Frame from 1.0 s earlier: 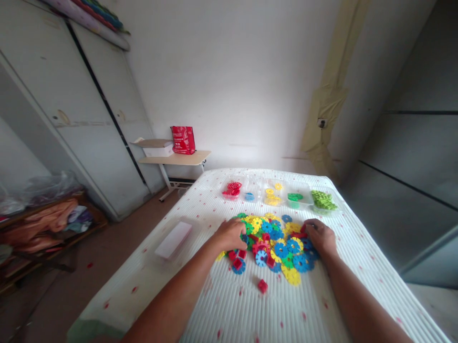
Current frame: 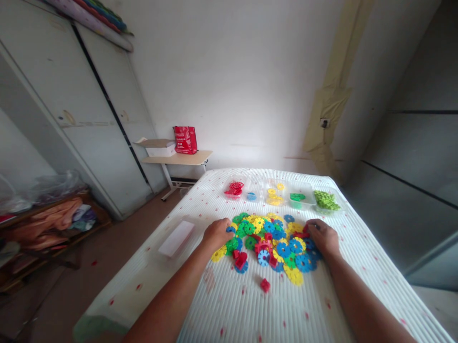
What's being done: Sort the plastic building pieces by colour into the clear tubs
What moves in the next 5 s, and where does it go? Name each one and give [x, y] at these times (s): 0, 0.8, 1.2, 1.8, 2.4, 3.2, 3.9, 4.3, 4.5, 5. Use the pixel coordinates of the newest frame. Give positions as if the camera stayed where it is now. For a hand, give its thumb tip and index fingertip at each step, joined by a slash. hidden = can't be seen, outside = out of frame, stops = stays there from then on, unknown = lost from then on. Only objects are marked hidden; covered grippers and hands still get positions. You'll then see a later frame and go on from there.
small blue plastic discs: [230, 230] [229, 226] [224, 237] [227, 226] [226, 240] [242, 190] [253, 195] stops
left hand: [232, 235]/[231, 230] [229, 233]/[231, 227] [221, 243]/[224, 237] [226, 231]/[229, 222] [223, 249]/[228, 241] [242, 195]/[244, 189] [244, 218]/[246, 213] [240, 284]/[240, 245] [250, 266]/[249, 236] [242, 239]/[244, 227]
right hand: [311, 227]/[307, 225] [311, 226]/[306, 225] [311, 226]/[307, 225] [311, 227]/[307, 225] [311, 227]/[307, 226] [311, 226]/[306, 226] [312, 226]/[306, 226] [307, 223]/[301, 218] [305, 226]/[297, 224] [297, 225]/[297, 221]

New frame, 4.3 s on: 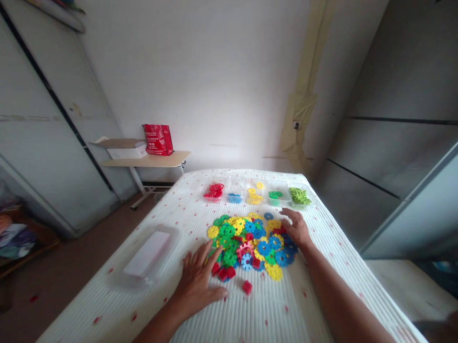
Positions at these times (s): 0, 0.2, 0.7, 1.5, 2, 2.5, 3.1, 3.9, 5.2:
yellow plastic discs: hidden hidden hidden [271, 222] [278, 221] [275, 224] [268, 225] [260, 191] [254, 193]
left hand: [222, 291]/[221, 249] [232, 270]/[230, 239] [222, 244]/[225, 231] [219, 242]/[221, 231] [219, 241]/[221, 231] [218, 242]/[221, 232] [219, 241]/[221, 232] [218, 241]/[220, 232] [227, 248]/[231, 237]
right hand: [284, 220]/[279, 215] [283, 223]/[275, 221] [275, 222]/[275, 218] [273, 226]/[269, 220] [278, 226]/[276, 218] [277, 230]/[275, 221] [269, 232]/[269, 224] [261, 196]/[261, 190] [290, 229]/[285, 229]

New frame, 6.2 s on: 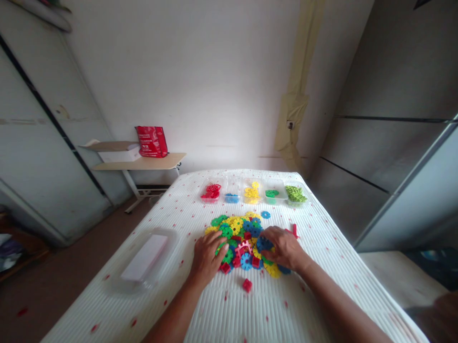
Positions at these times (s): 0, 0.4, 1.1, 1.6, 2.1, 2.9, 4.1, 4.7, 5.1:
blue plastic gear discs: [263, 244] [263, 247] [276, 213] [265, 214] [249, 197] [232, 191] stops
small red plastic piece: hidden hidden hidden hidden hidden [290, 234] [289, 231] [288, 228] [274, 220]
large red plastic gear: [294, 231] [294, 231] [294, 231] [294, 231] [294, 231] [294, 231] [283, 234] [283, 241] [283, 241]
right hand: [264, 252]/[261, 239] [264, 254]/[261, 244] [274, 215]/[276, 210] [265, 218]/[265, 213] [249, 201]/[250, 197] [294, 214]/[291, 216] [291, 236]/[289, 234] [292, 233]/[288, 232] [279, 224]/[274, 221]

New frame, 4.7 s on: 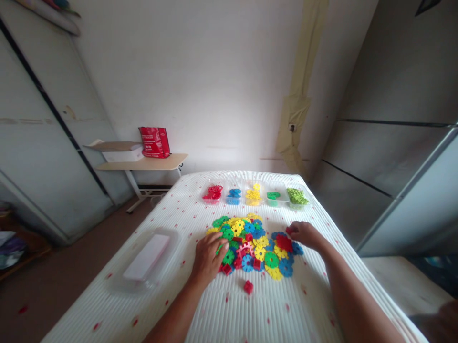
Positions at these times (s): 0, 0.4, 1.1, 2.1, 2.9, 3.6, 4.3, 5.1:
small red plastic piece: [290, 231] [276, 222] hidden hidden hidden hidden hidden hidden
large red plastic gear: [284, 244] [284, 244] hidden [275, 238] [247, 250] [250, 235] [225, 204] [214, 189]
left hand: [226, 245]/[228, 242] [225, 245]/[229, 243] [213, 244]/[220, 240] stops
right hand: [294, 235]/[290, 234] [280, 226]/[275, 223] [226, 194]/[222, 190] [275, 247]/[268, 230] [250, 263]/[242, 244] [258, 234]/[251, 233] [226, 204]/[232, 204] [268, 214]/[269, 215]

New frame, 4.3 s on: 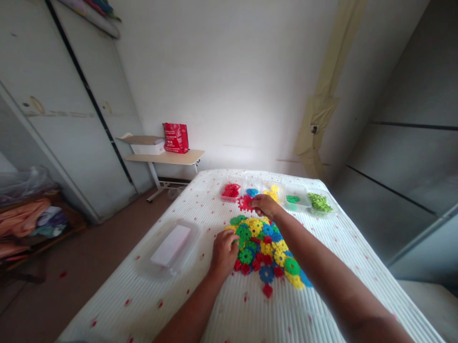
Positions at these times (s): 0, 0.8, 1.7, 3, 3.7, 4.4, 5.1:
large red plastic gear: [245, 203] [234, 187] [234, 187] hidden hidden hidden hidden
blue plastic gear disc: hidden [277, 235] [270, 237] [245, 191] [255, 192] hidden hidden
blue plastic gear discs: hidden hidden hidden hidden [274, 231] [303, 237] [300, 241]
left hand: [234, 242]/[240, 239] [234, 242]/[240, 240] [236, 242]/[241, 240] [232, 244]/[238, 239] [237, 235]/[242, 231] [234, 231]/[238, 228] [234, 231]/[238, 229]
right hand: [247, 202]/[253, 203] [291, 217]/[291, 219] [274, 242]/[269, 245] [245, 191]/[241, 188] [275, 239]/[278, 233] [307, 243]/[299, 234] [306, 247]/[298, 239]

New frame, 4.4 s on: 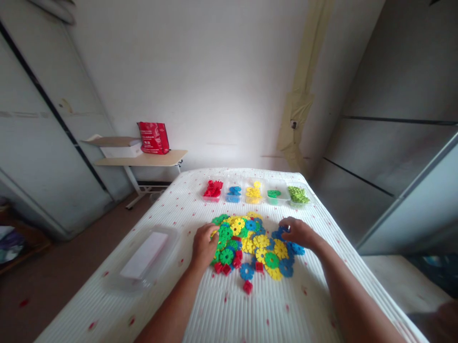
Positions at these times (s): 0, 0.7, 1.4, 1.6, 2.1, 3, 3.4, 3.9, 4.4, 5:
blue plastic gear discs: [283, 231] [280, 234] [295, 241] [300, 243] [244, 190] [235, 190] stops
left hand: [215, 232]/[220, 229] [215, 233]/[220, 230] [215, 233]/[220, 230] [215, 233]/[220, 230] [213, 233]/[219, 230] [228, 243]/[230, 233] [228, 245]/[231, 246] [233, 247]/[234, 231] [231, 245]/[233, 238] [229, 246]/[235, 243]

